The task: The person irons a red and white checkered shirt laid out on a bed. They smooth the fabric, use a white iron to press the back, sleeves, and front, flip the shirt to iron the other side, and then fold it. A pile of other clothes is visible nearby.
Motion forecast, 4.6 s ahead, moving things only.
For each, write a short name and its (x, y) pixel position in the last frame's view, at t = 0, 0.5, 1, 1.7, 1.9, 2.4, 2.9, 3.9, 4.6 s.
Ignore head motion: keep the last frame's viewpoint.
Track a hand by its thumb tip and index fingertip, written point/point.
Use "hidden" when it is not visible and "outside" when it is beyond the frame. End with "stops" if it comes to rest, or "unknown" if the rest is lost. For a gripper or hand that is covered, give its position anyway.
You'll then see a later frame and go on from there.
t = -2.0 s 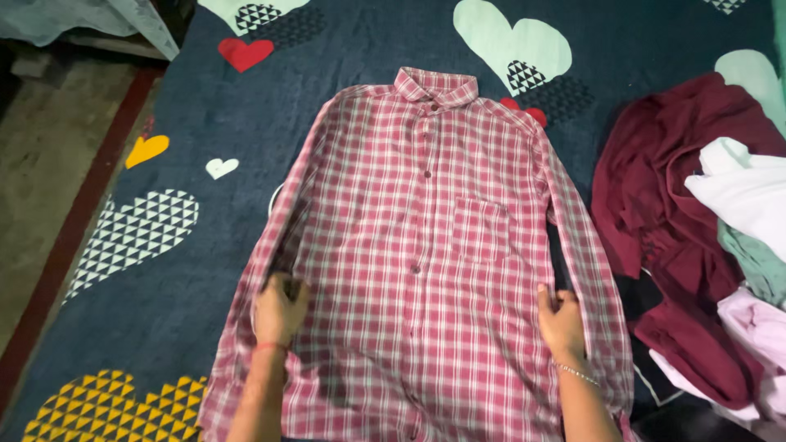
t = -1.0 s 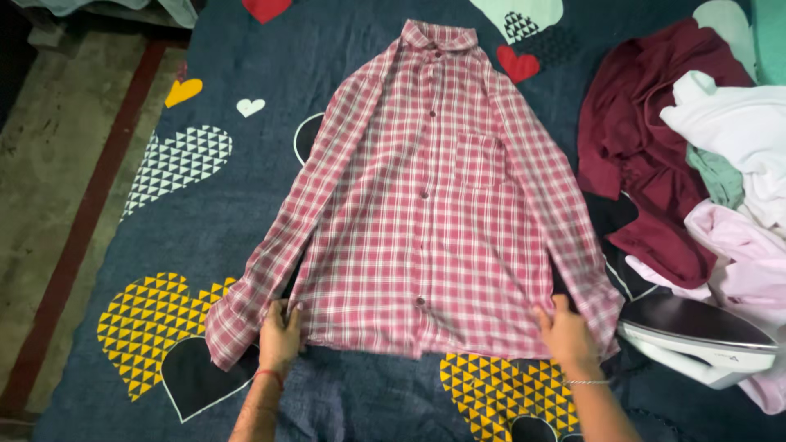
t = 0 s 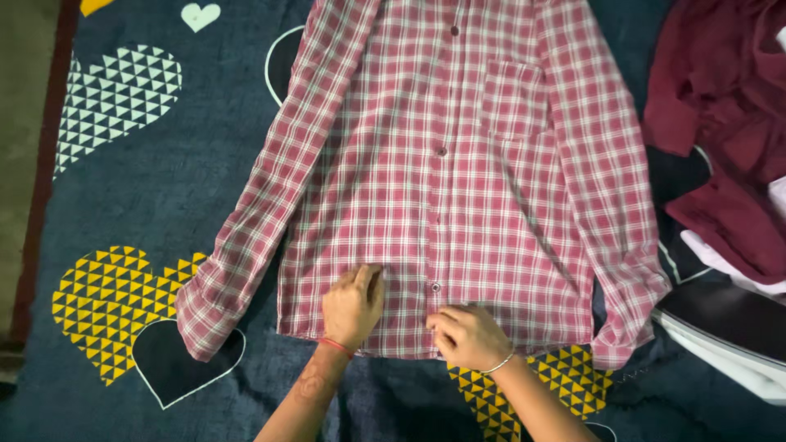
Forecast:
red and white checkered shirt: (442, 152) (431, 150) (435, 163) (431, 154) (420, 150) (410, 144) (401, 150) (402, 152) (446, 175)
left hand: (381, 278)/(378, 271) (323, 161)/(301, 134) (285, 78)/(256, 40) (368, 61)/(351, 8) (407, 106)/(394, 60) (426, 133)/(400, 88) (424, 134)/(399, 89) (434, 156)/(400, 103) (551, 389)/(574, 343)
right hand: (431, 327)/(426, 324) (392, 215)/(398, 180) (387, 221)/(390, 175) (395, 215)/(393, 171) (392, 208)/(401, 172) (416, 175)/(415, 169) (594, 70)/(608, 64) (535, 207)/(574, 184) (608, 296)/(623, 285)

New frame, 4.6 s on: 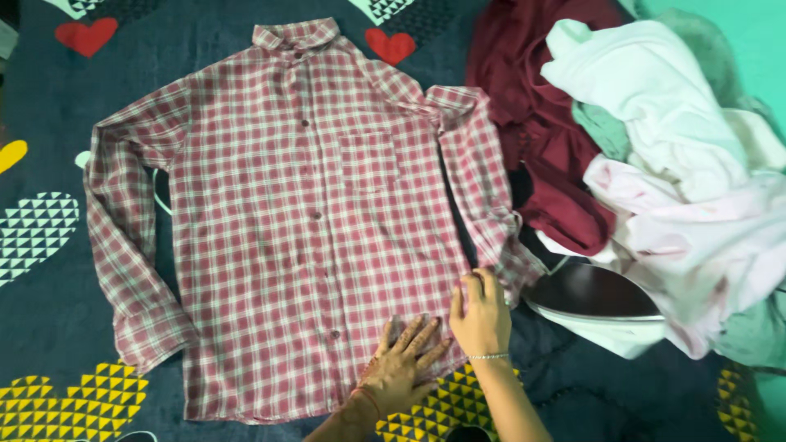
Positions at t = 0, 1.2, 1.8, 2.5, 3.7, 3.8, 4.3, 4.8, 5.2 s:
red and white checkered shirt: (317, 215) (269, 201) stops
white clothes iron: (598, 307) (432, 336) (430, 280) (408, 251) (360, 290) (360, 272) (365, 320) (318, 324) (302, 281)
left hand: (437, 386)/(449, 339) (315, 312)/(309, 282) (306, 293)/(297, 255) (304, 290)/(283, 248) (272, 284)/(254, 247) (271, 286)/(258, 248) (261, 298)/(257, 273) (284, 307)/(281, 297) (267, 260)/(271, 256)
right hand: (457, 288)/(465, 277) (409, 318)/(441, 312) (393, 236)/(413, 257) (366, 204)/(385, 225) (300, 247)/(322, 256) (302, 228)/(325, 248) (301, 278)/(329, 286) (307, 278)/(314, 289) (316, 284)/(318, 256)

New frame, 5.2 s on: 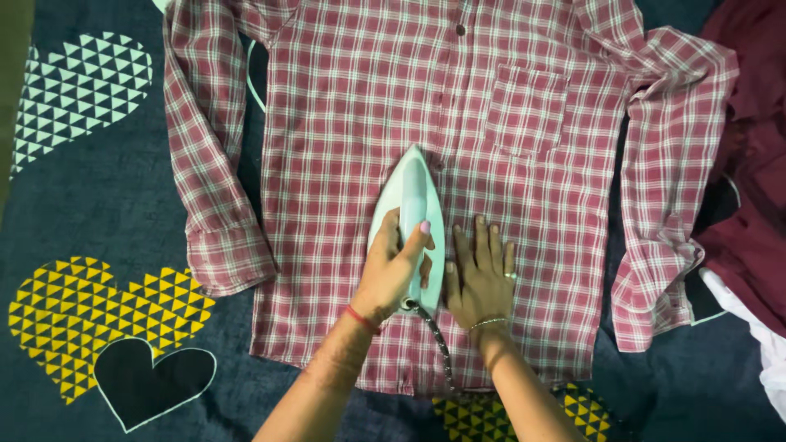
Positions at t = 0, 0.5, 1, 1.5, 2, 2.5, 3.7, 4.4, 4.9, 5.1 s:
white clothes iron: (407, 231) (388, 296) (343, 312) (300, 282) (313, 230) (386, 252) (367, 190) (406, 150) (427, 41) (419, 117)
left hand: (423, 229)/(421, 221) (412, 292)/(400, 296) (360, 312)/(351, 307) (312, 269)/(303, 278) (324, 213)/(309, 221) (414, 241)/(398, 254) (391, 160)/(358, 156) (427, 111)/(411, 140) outside/(422, 14) (442, 77)/(417, 94)
right hand: (452, 261)/(458, 226) (447, 264)/(464, 225) (437, 268)/(465, 227) (442, 268)/(467, 227) (445, 264)/(472, 222) (465, 179)/(485, 145) (455, 166)/(475, 151) (472, 119)/(484, 76) (478, 127)/(499, 80) (480, 128)/(502, 83)

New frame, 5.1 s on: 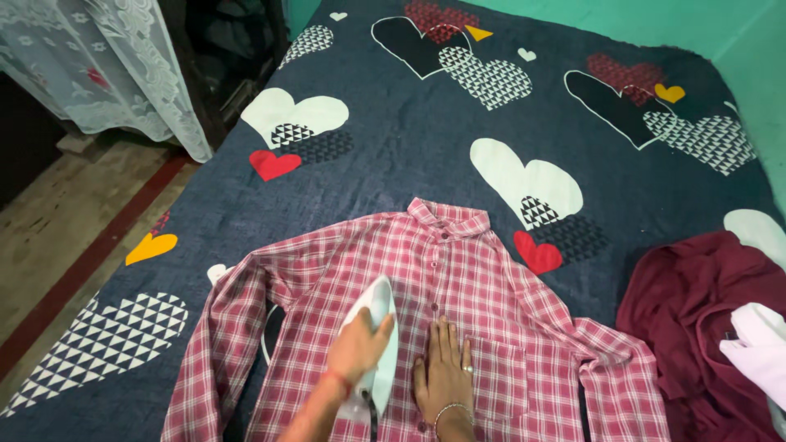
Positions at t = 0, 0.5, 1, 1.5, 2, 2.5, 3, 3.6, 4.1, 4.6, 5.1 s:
red and white checkered shirt: (418, 368) (418, 368) (418, 368) (390, 354) (395, 353) (395, 353) (395, 353) (381, 355) (380, 362) (357, 363) (354, 365)
white clothes iron: (368, 344) (353, 291) (386, 319) (431, 351) (467, 266) (461, 286) (496, 230) (419, 387) (410, 402) (427, 318) (462, 273)
left hand: (392, 316)/(370, 322) (372, 260)/(352, 267) (408, 293)/(386, 306) (461, 324)/(437, 330) (495, 239)/(475, 248) (488, 261)/(464, 268) (505, 219)/(494, 229) (427, 399)/(412, 382) (439, 422)/(410, 398) (464, 299)/(439, 311) (491, 247)/(468, 258)
right hand: (421, 361)/(440, 325) (416, 364)/(432, 329) (471, 343)/(483, 315) (540, 310)/(553, 282) (498, 358)/(511, 325) (502, 356)/(516, 325) (502, 357)/(507, 328) (469, 263)/(472, 227) (460, 243)/(471, 195) (517, 281)/(521, 267) (495, 348)/(516, 316)

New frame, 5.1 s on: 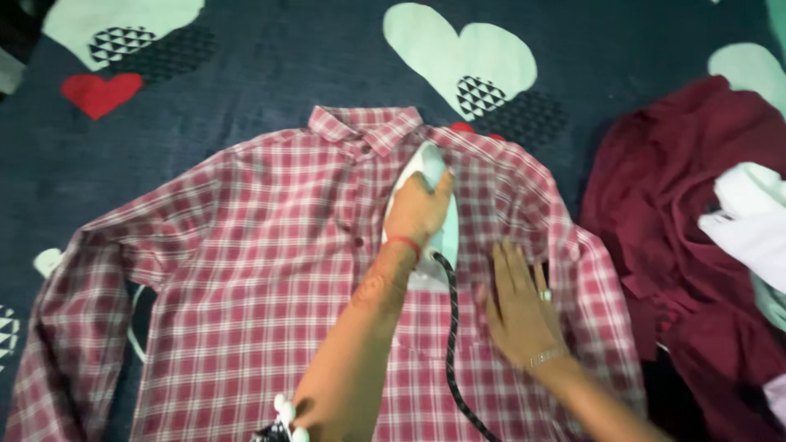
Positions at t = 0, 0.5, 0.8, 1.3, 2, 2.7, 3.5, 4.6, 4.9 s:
white clothes iron: (424, 215) (425, 267) (413, 245) outside outside outside outside outside outside
left hand: (450, 173)/(428, 192) (450, 225)/(427, 243) (429, 255)/(427, 244) outside/(463, 430) outside outside outside outside outside
right hand: (485, 295)/(501, 248) (507, 342)/(524, 296) (507, 345)/(520, 300) (503, 341)/(526, 297) outside outside outside outside outside/(604, 425)

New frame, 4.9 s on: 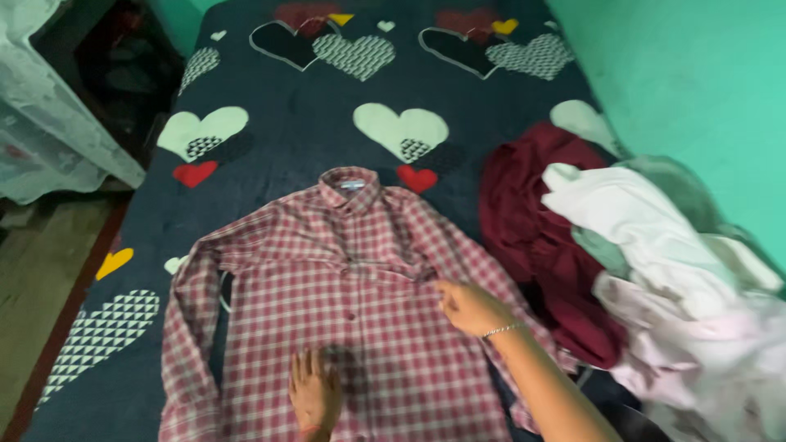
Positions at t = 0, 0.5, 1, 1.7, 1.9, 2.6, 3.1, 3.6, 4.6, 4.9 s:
red and white checkered shirt: (350, 316) (365, 299) (384, 344) (355, 361) (350, 355) (351, 297) (342, 289) (350, 292) (352, 292) (345, 289)
left hand: (332, 372)/(315, 351) (253, 361)/(230, 361) (242, 441)/(238, 424) (274, 254)/(277, 250) (276, 235)/(277, 222) (284, 165)/(275, 139) (176, 238)/(168, 208) (94, 219)/(62, 203) (203, 347)/(209, 324) (215, 377)/(205, 366)
right hand: (440, 302)/(437, 283) (456, 332)/(475, 333) (492, 421)/(500, 407) (379, 252)/(386, 253) (365, 233)/(374, 236) (349, 164)/(372, 134) (321, 240)/(345, 219) (236, 277)/(240, 250) (315, 310)/(310, 313) (283, 326)/(284, 329)

